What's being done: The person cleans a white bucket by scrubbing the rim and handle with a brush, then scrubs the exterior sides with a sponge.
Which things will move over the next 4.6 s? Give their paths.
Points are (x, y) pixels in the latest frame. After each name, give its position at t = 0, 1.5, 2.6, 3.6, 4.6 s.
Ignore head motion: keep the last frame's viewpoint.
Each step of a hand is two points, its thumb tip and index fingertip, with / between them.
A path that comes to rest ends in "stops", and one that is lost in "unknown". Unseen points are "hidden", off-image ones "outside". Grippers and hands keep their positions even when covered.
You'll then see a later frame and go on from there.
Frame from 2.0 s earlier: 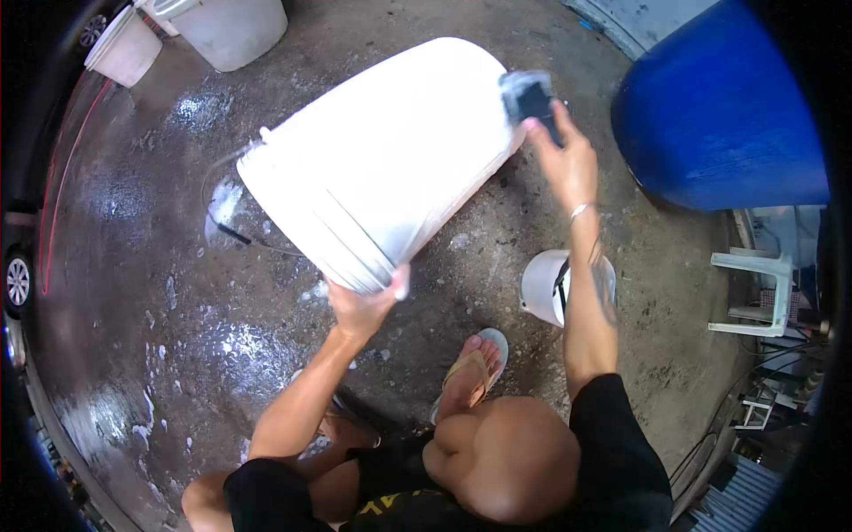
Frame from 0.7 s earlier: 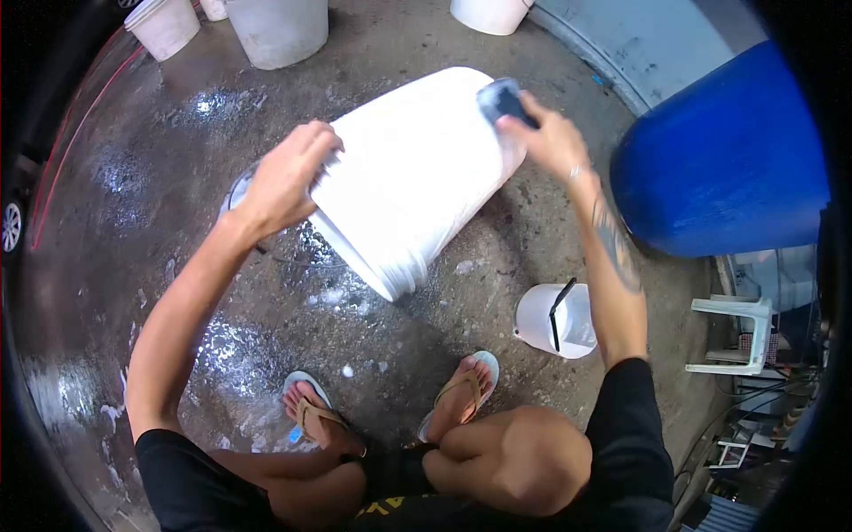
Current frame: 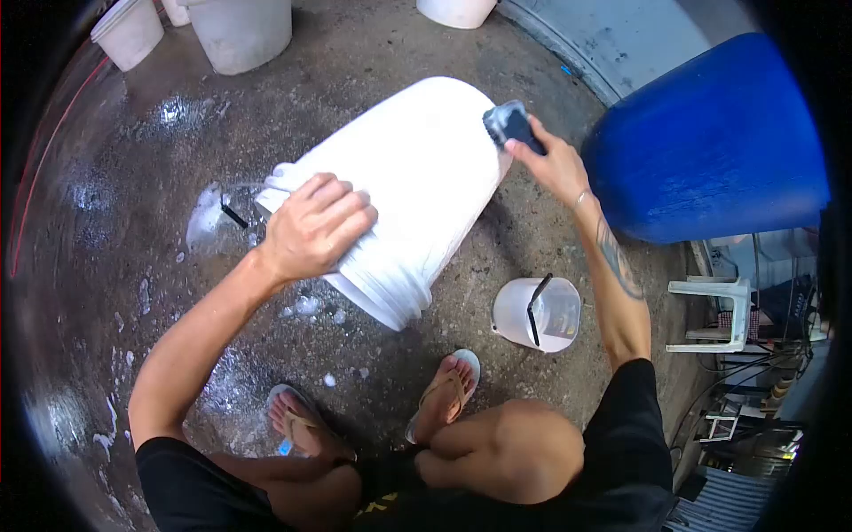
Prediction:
large white bucket with wire handle: (397, 193) (370, 197) (381, 209) (385, 223) (370, 192)
black scrub brush: (511, 126) (480, 156) (515, 134) (420, 148) (375, 238)
left hand: (359, 223)/(364, 209) (331, 257)/(335, 250) (369, 303)/(367, 293) (387, 348)/(400, 324) (344, 270)/(345, 262)
right hand: (497, 156)/(512, 123) (475, 184)/(495, 152) (499, 160)/(523, 140) (435, 157)/(452, 137) (402, 244)/(424, 180)

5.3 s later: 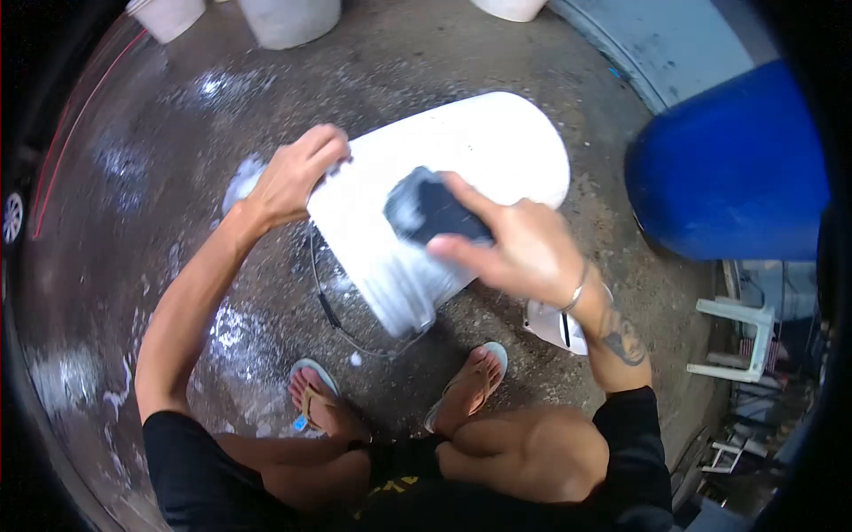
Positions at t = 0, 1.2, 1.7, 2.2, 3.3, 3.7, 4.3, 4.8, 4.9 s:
large white bucket with wire handle: (433, 193) (432, 211) (423, 224) (426, 240) (438, 221) (432, 204) (415, 201) (432, 205) (414, 194)
black scrub brush: (430, 211) (553, 125) (480, 166) (472, 119) (535, 132) (402, 234) (553, 170) (556, 180) (549, 169)
left hand: (349, 185)/(346, 160) (423, 340)/(433, 326) (435, 360)/(443, 343) (447, 366)/(456, 351) (437, 365)/(441, 352) (416, 357)/(428, 344) (387, 300)/(409, 288) (328, 235)/(327, 172) (309, 195)/(302, 166)
right hand: (469, 212)/(484, 161) (531, 146)/(549, 128) (488, 202)/(507, 158) (459, 158)/(481, 137) (528, 161)/(542, 144) (436, 245)/(455, 184) (530, 200)/(551, 172) (556, 193)/(576, 171) (549, 185)/(568, 163)

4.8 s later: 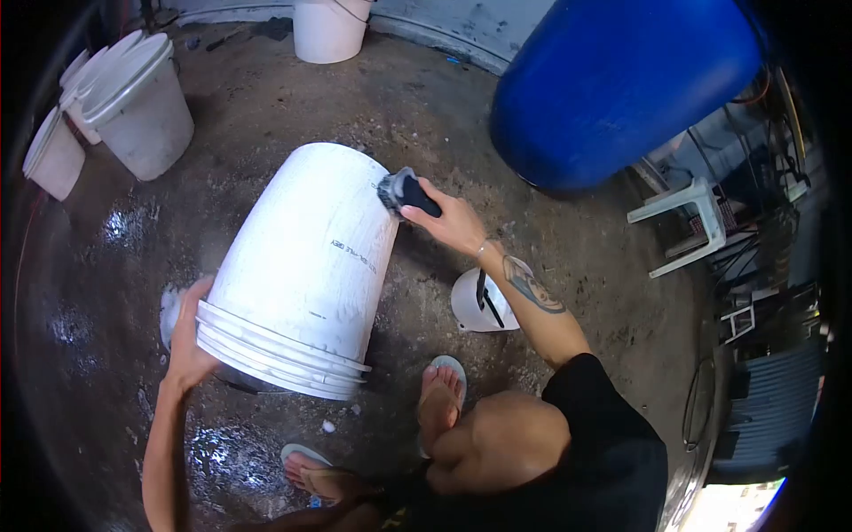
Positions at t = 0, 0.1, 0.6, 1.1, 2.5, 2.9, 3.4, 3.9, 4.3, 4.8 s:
large white bucket with wire handle: (304, 273) (294, 268) (291, 256) (287, 271) (278, 285) (296, 277) (315, 284) (315, 283) (314, 289) (316, 298)
black scrub brush: (405, 194) (393, 189) (321, 283) (363, 144) (285, 278) (335, 289) (373, 166) (418, 162) (395, 148) (289, 234)
left hand: (236, 334)/(214, 285) (213, 307)/(199, 286) (282, 334)/(282, 324) (319, 358)/(327, 342) (286, 349)/(283, 328) (311, 357)/(308, 339) (339, 369)/(342, 347) (340, 369)/(339, 347) (358, 381)/(363, 358) (374, 380)/(373, 360)
right hand: (405, 207)/(423, 175) (393, 204)/(411, 173) (343, 280)/(346, 226) (353, 167)/(373, 134) (303, 279)/(298, 214) (355, 277)/(358, 226) (376, 189)/(390, 163) (412, 178)/(440, 157) (384, 175)/(407, 146) (302, 230)/(312, 196)

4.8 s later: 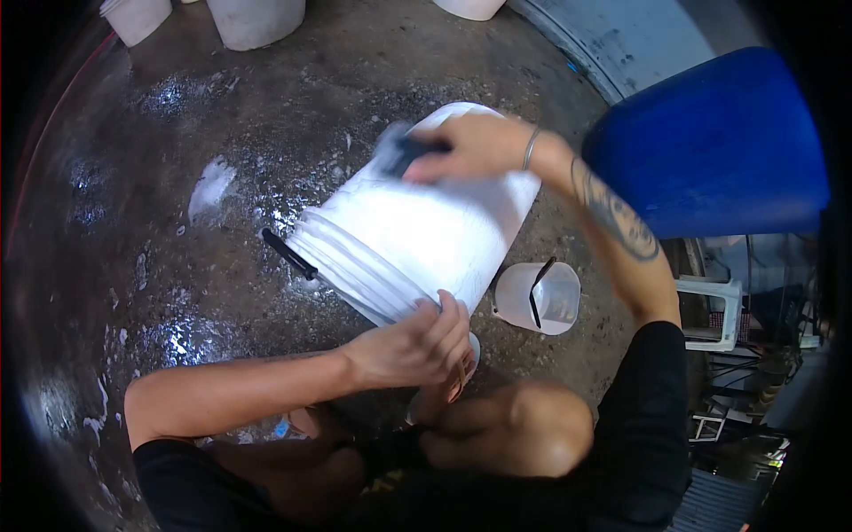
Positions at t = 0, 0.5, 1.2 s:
large white bucket with wire handle: (415, 226) (408, 218) (406, 206)
black scrub brush: (405, 152) (452, 139) (401, 221)
left hand: (440, 332)/(448, 311) (432, 328)/(438, 305) (378, 279)/(371, 274)
right hand: (430, 153)/(439, 127) (466, 149)/(482, 121) (421, 266)/(429, 193)

